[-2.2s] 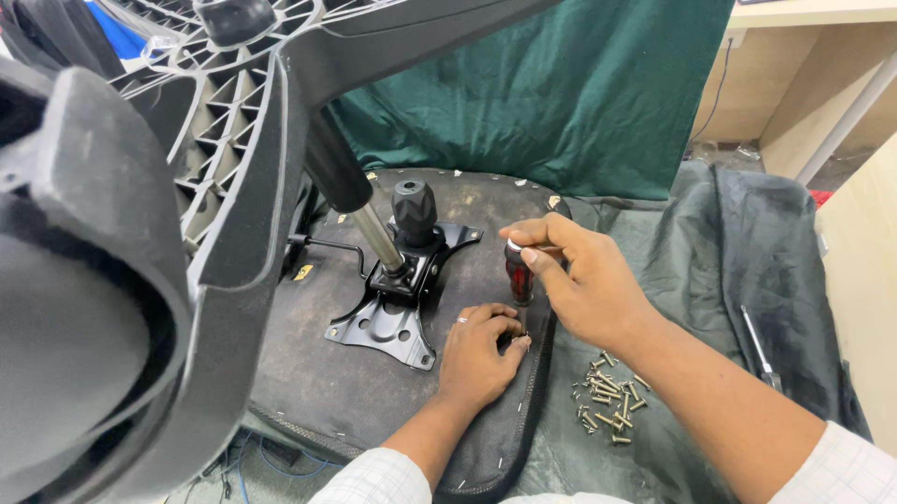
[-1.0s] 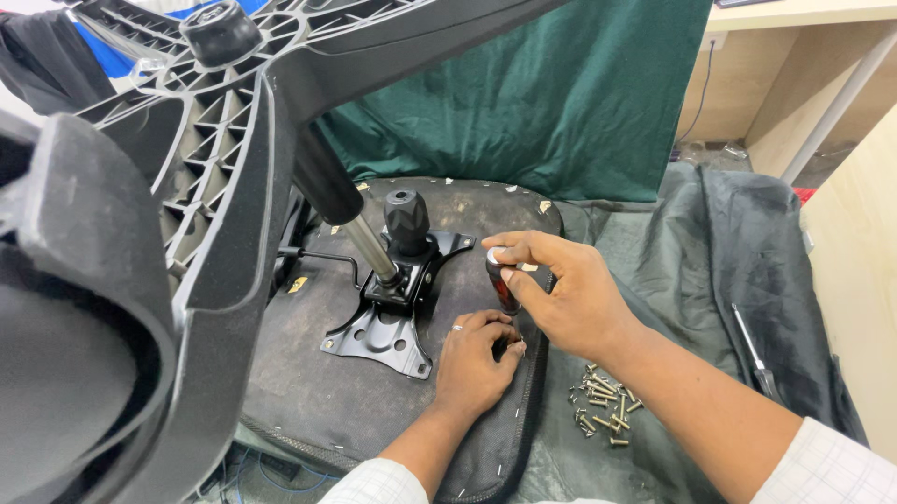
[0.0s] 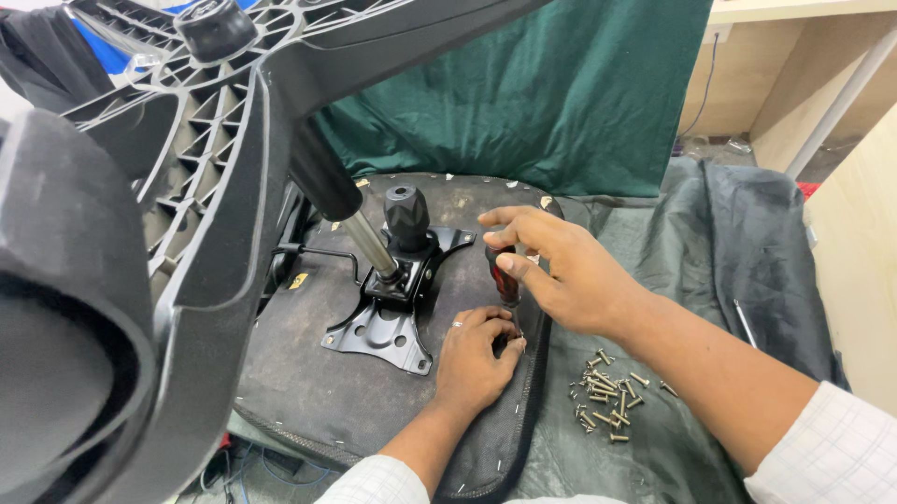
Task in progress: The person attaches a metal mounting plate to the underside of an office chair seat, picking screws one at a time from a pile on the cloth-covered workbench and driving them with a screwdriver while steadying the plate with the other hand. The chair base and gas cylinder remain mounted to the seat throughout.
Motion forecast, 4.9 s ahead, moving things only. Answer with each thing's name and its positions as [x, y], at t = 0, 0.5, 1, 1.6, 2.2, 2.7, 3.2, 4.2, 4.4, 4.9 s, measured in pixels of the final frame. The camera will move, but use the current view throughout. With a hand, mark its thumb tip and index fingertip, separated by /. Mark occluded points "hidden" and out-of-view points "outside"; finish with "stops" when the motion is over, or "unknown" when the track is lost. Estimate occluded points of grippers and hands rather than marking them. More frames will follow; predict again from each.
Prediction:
red and black handled screwdriver: [505, 281] [501, 274] [501, 277] [503, 287] [499, 287] [494, 283] [496, 280] [497, 281] [505, 263] [510, 270]
right hand: [507, 264]/[502, 249] [504, 281]/[493, 245] [513, 270]/[492, 241] [510, 277]/[487, 254] [497, 268]/[484, 243] [489, 268]/[474, 243] [494, 265]/[475, 239] [489, 272]/[486, 238] [497, 274]/[501, 238] [502, 277]/[511, 247]

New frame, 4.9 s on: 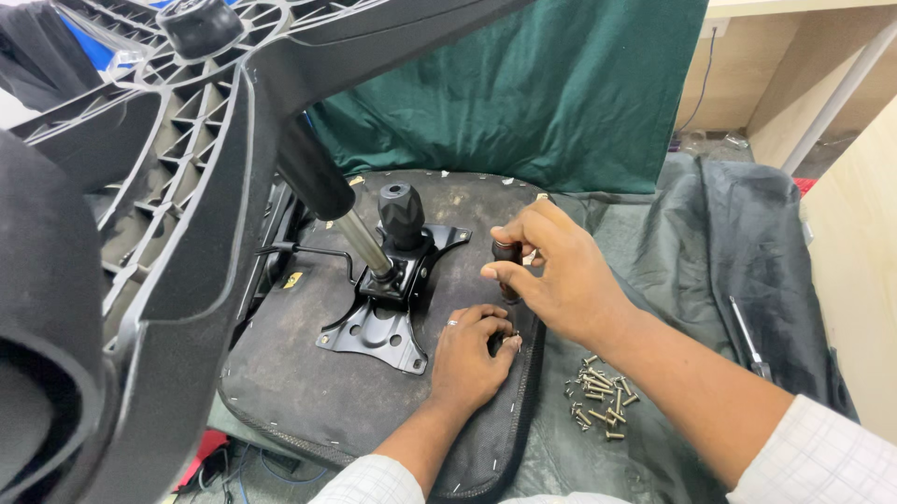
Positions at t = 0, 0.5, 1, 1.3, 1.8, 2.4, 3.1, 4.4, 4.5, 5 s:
red and black handled screwdriver: [507, 269] [505, 276] [500, 278] [494, 284] [492, 285] [500, 283] [499, 277] [494, 275] [489, 281] [494, 276]
right hand: [499, 275]/[508, 246] [492, 271]/[498, 241] [487, 276]/[494, 252] [497, 266]/[484, 242] [491, 266]/[479, 241] [508, 267]/[493, 244] [481, 275]/[494, 254] [492, 267]/[494, 240] [491, 273]/[475, 249] [498, 276]/[483, 237]

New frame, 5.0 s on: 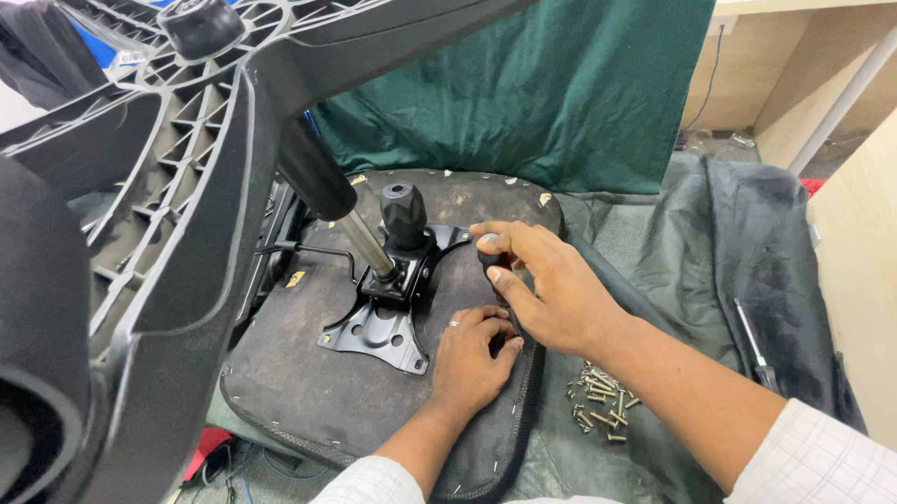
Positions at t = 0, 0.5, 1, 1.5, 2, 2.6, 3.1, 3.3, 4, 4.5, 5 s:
left hand: [518, 342]/[511, 337] [529, 340]/[511, 334] [520, 336]/[510, 338] [521, 334]/[505, 335] [517, 333]/[511, 320] [511, 327]/[514, 321] [514, 324]/[510, 320] [511, 323]/[513, 320] [521, 325]/[517, 324] [537, 344]/[522, 323] [538, 351]/[519, 311]
right hand: [499, 276]/[483, 236] [486, 279]/[489, 255] [495, 266]/[482, 249] [485, 275]/[484, 257] [489, 273]/[502, 249] [501, 255]/[488, 238] [500, 257]/[492, 237] [497, 257]/[481, 239] [501, 246]/[489, 231] [504, 243]/[508, 228] [500, 252]/[505, 237]

